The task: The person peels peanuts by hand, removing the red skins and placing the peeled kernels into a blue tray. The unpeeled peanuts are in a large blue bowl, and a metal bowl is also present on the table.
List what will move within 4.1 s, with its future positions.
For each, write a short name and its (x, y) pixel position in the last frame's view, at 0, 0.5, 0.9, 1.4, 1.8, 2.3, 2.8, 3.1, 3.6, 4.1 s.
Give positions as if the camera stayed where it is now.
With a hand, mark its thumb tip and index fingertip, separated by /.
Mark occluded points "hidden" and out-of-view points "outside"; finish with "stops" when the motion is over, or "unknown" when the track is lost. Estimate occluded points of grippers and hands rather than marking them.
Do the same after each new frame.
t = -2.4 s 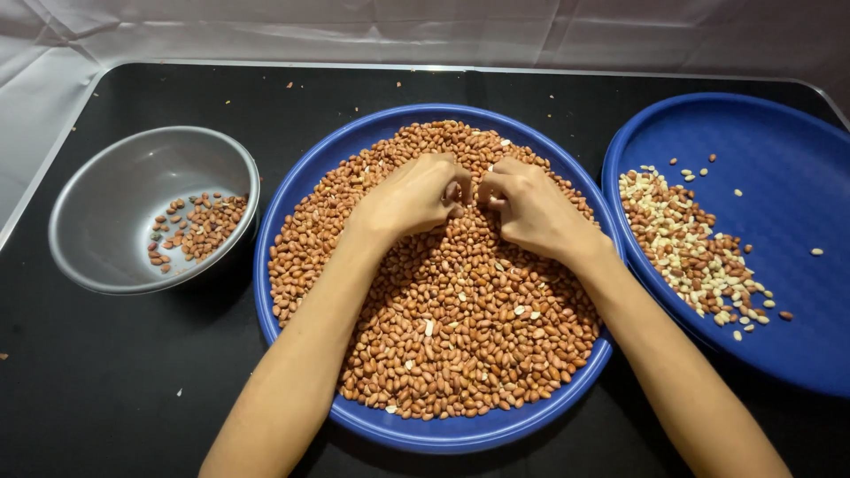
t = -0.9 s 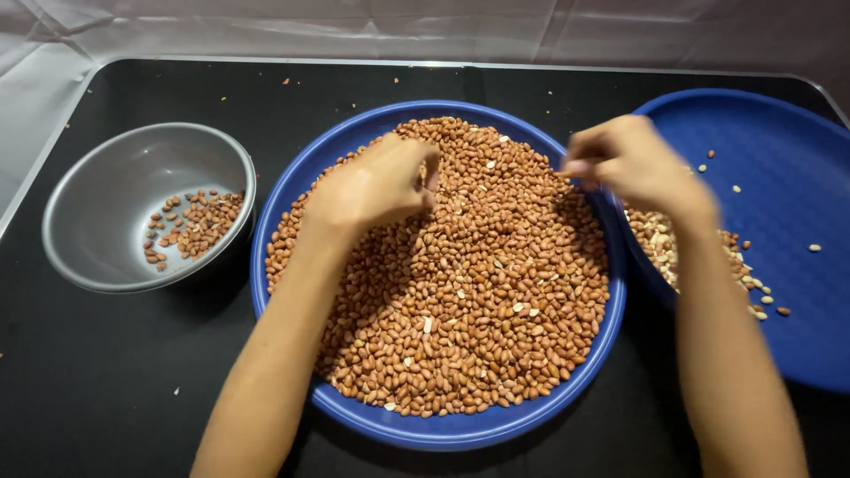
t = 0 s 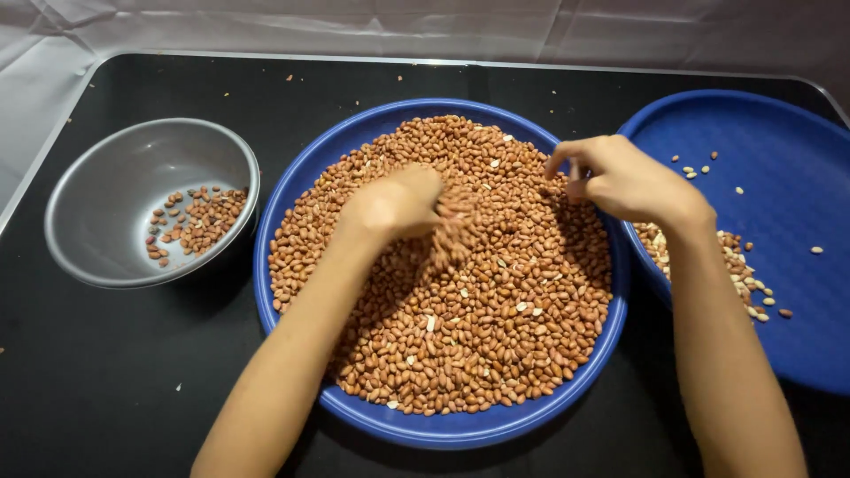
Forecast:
red-skinned peanut: hidden hidden (476, 203) (484, 177) stops
left hand: (434, 225)/(421, 225) (450, 227)/(475, 193) (467, 204)/(488, 153) (488, 187)/(493, 161) (484, 185)/(475, 175) (482, 185)/(474, 175) (480, 186)/(470, 172) (477, 188)/(468, 178) (478, 183)/(473, 175) (482, 189)/(473, 171)
right hand: (578, 192)/(548, 186) (548, 206)/(516, 192) (476, 203)/(482, 195) (487, 180)/(486, 178) (488, 176)/(481, 175) stops

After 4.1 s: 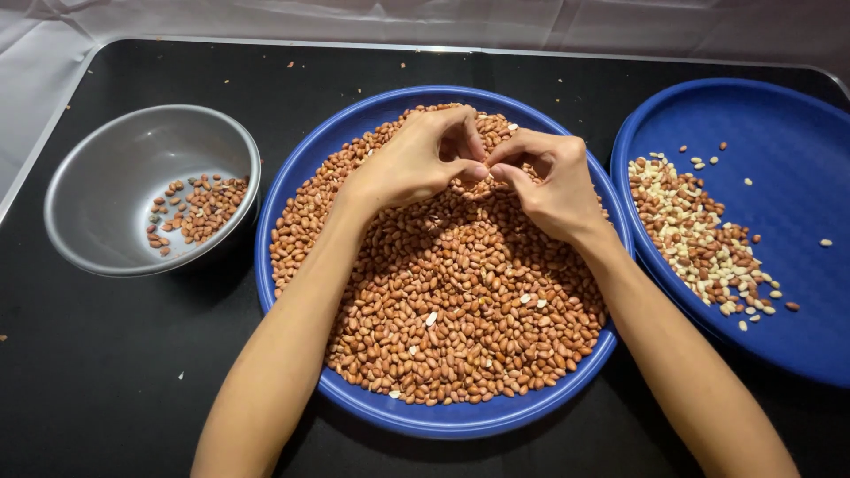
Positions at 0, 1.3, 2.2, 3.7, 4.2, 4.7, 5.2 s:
left hand: (486, 179)/(476, 161) (475, 177)/(495, 154) (464, 176)/(493, 164) (486, 155)/(478, 161) (492, 173)/(489, 134) (499, 143)/(498, 150) (489, 142)/(490, 122)
right hand: (489, 162)/(483, 164) (484, 175)/(486, 170) (582, 156)/(576, 140) (617, 152)/(625, 166) (515, 179)/(507, 148) (486, 156)/(497, 154) (489, 153)/(498, 146)

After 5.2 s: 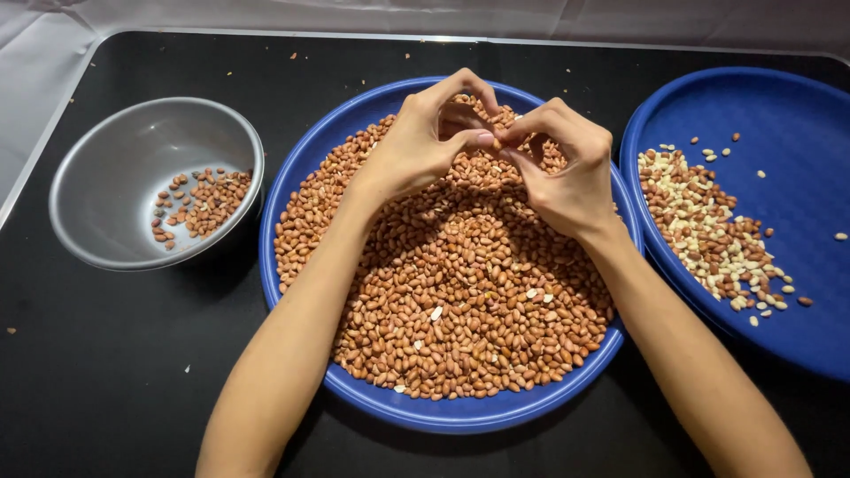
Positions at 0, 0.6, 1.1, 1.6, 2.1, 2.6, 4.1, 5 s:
left hand: (494, 135)/(495, 115) (499, 138)/(495, 114) (494, 148)/(499, 141) (278, 123)/(308, 114) (289, 135)/(284, 112) (437, 148)/(438, 128) (522, 166)/(519, 165) (481, 250)/(494, 261)
right hand: (494, 146)/(503, 139) (502, 148)/(508, 142) (509, 159)/(510, 162) (490, 187)/(464, 169) (490, 176)/(488, 177) (503, 162)/(500, 155) (544, 131)/(538, 125) (534, 140)/(528, 134)

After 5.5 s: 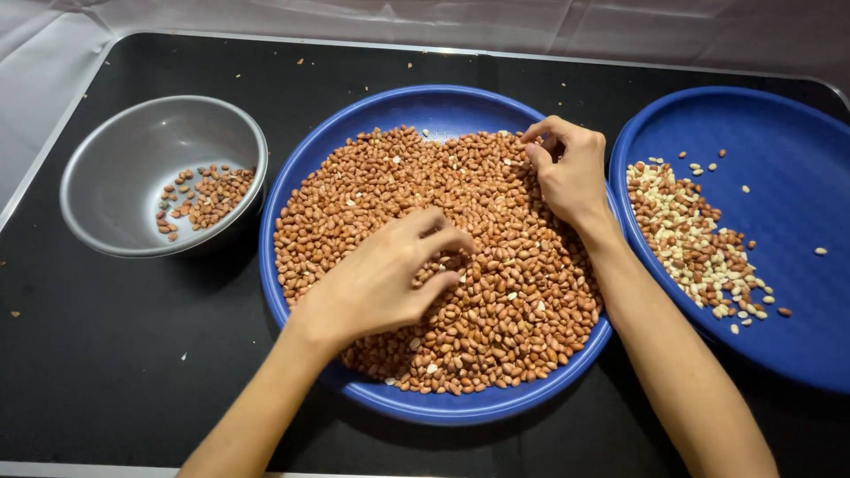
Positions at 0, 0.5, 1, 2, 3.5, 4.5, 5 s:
left hand: (457, 277)/(471, 253) (452, 260)/(470, 250) (462, 280)/(475, 255) (459, 299)/(476, 268) (403, 249)/(411, 227) (419, 261)/(428, 238) (460, 289)/(466, 267)
right hand: (529, 149)/(521, 142) (527, 151)/(519, 142) (510, 205)/(502, 203) (491, 289)/(488, 280) (555, 250)/(540, 241) (519, 267)/(496, 255) (538, 255)/(516, 260)

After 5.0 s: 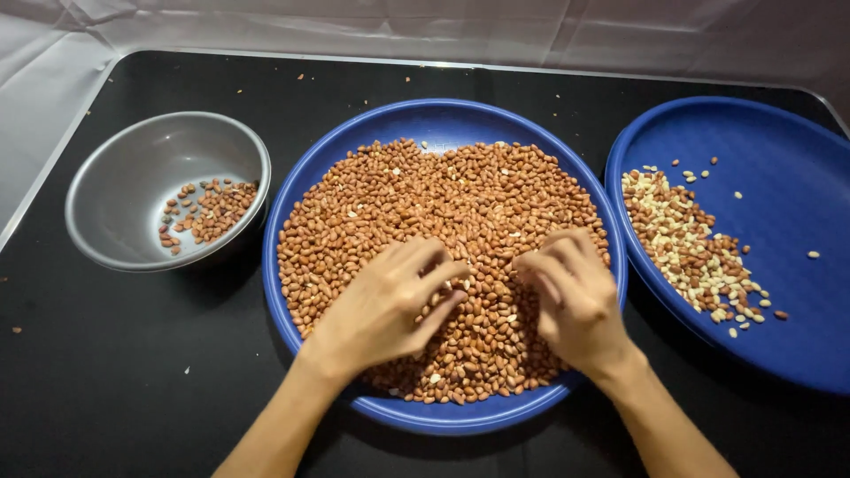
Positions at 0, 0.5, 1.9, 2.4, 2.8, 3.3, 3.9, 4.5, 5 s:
left hand: (461, 299)/(467, 277) (458, 295)/(470, 279) (487, 312)/(503, 272) (447, 283)/(450, 270) (430, 273)/(428, 260) (417, 353)/(412, 340) (438, 294)/(443, 283) (413, 306)/(449, 294) (459, 338)/(450, 340)
right hand: (537, 265)/(515, 269) (678, 205)/(674, 190) (535, 255)/(523, 262) (657, 206)/(649, 205) (673, 201)/(669, 194) (566, 239)/(557, 233) (559, 245)/(552, 237) (562, 243)/(549, 245) (557, 245)/(557, 254)

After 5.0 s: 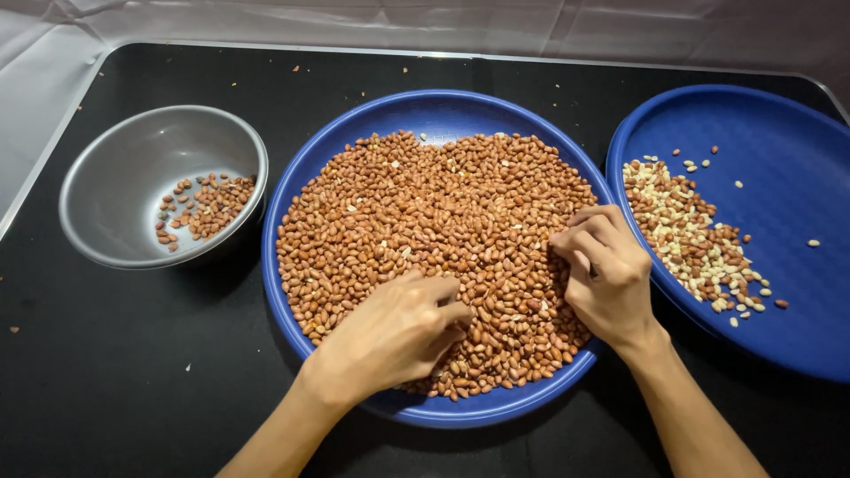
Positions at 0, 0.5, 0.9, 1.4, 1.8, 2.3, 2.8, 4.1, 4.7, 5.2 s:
left hand: (462, 333)/(454, 335) (463, 292)/(485, 256) (472, 299)/(508, 264) (464, 306)/(493, 289) (460, 309)/(488, 289) (460, 290)/(489, 262) (464, 288)/(491, 271) (444, 298)/(486, 275) (452, 299)/(510, 280) (459, 313)/(515, 299)
right hand: (559, 237)/(559, 247) (510, 283)/(500, 298) (550, 255)/(536, 270) (676, 204)/(674, 196) (580, 262)/(565, 266) (562, 254)/(561, 256) (513, 275)/(511, 284) (525, 264)/(521, 271) stops

